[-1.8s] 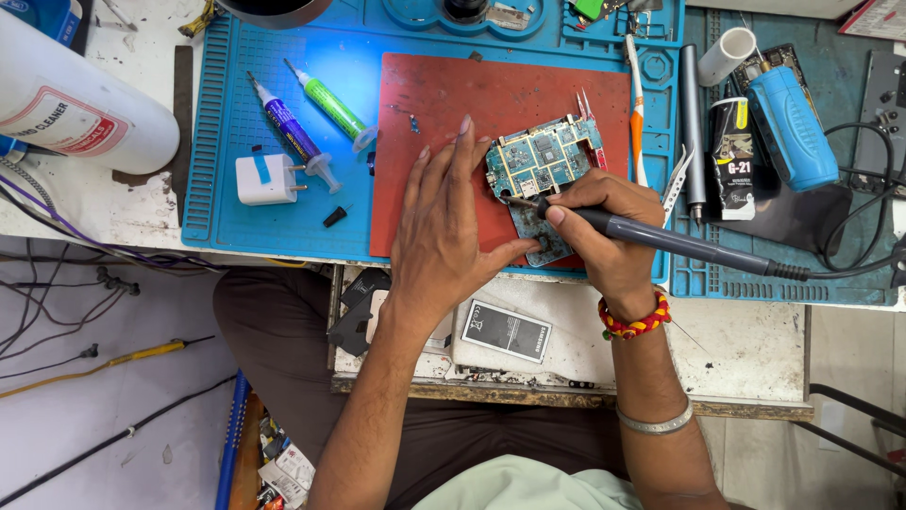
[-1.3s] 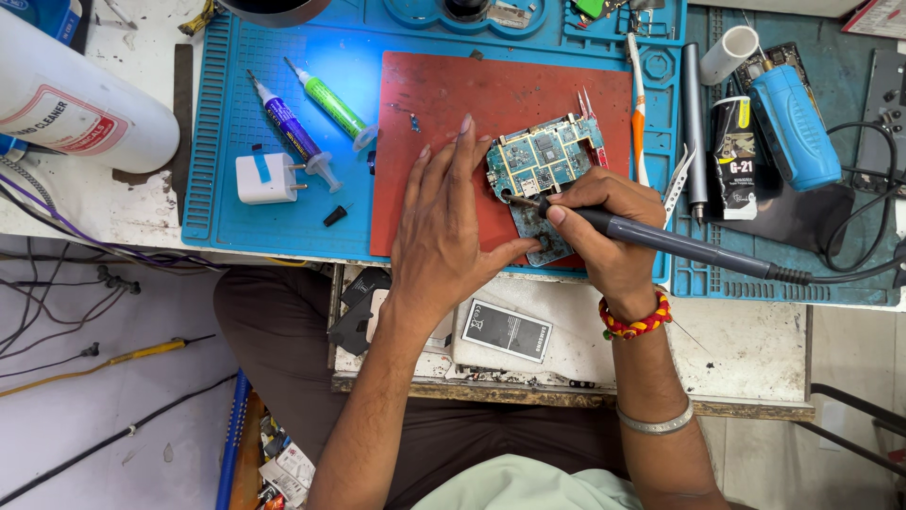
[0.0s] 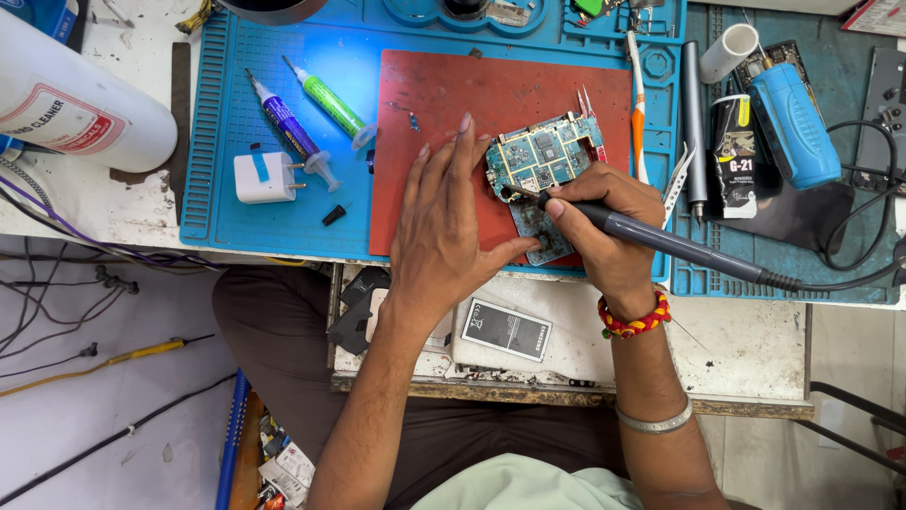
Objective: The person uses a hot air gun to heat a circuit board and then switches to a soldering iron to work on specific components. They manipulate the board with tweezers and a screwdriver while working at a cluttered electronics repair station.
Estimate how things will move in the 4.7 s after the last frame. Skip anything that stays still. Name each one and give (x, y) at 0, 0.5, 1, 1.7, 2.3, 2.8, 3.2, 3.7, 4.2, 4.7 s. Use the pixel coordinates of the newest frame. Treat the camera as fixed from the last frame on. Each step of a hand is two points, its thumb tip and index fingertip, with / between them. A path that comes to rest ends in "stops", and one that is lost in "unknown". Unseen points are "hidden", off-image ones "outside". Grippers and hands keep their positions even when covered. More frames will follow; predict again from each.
dark grey corded soldering iron: (651, 237) (651, 238) (656, 235) (630, 241) (644, 243) (643, 244) (642, 245) (642, 244) (639, 246) (634, 240)

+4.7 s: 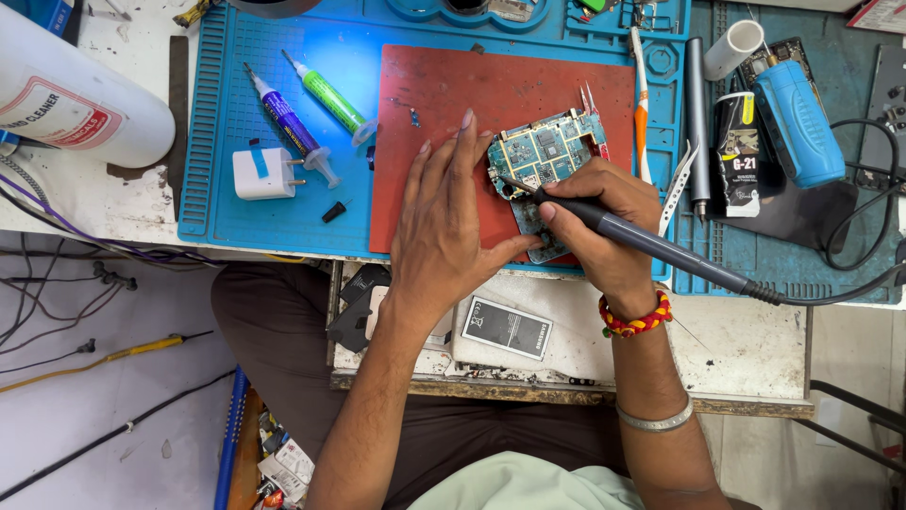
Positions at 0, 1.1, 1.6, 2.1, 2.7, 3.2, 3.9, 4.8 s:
dark grey corded soldering iron: (637, 238) (632, 235) (626, 232) (614, 226) (617, 226) (619, 226) (644, 228) (628, 232)
left hand: (538, 247)/(464, 117) (539, 248)/(465, 117) (538, 249)/(464, 117) (538, 249)/(464, 117) (540, 248)/(465, 117) (538, 247)/(464, 116) (541, 256)/(471, 118) (544, 266)/(479, 116)
right hand: (544, 204)/(552, 189) (541, 198)/(550, 182) (537, 197)/(545, 176) (527, 196)/(536, 167) (529, 195)/(538, 167) (531, 195)/(540, 169) (563, 186)/(568, 168) (541, 194)/(550, 172)

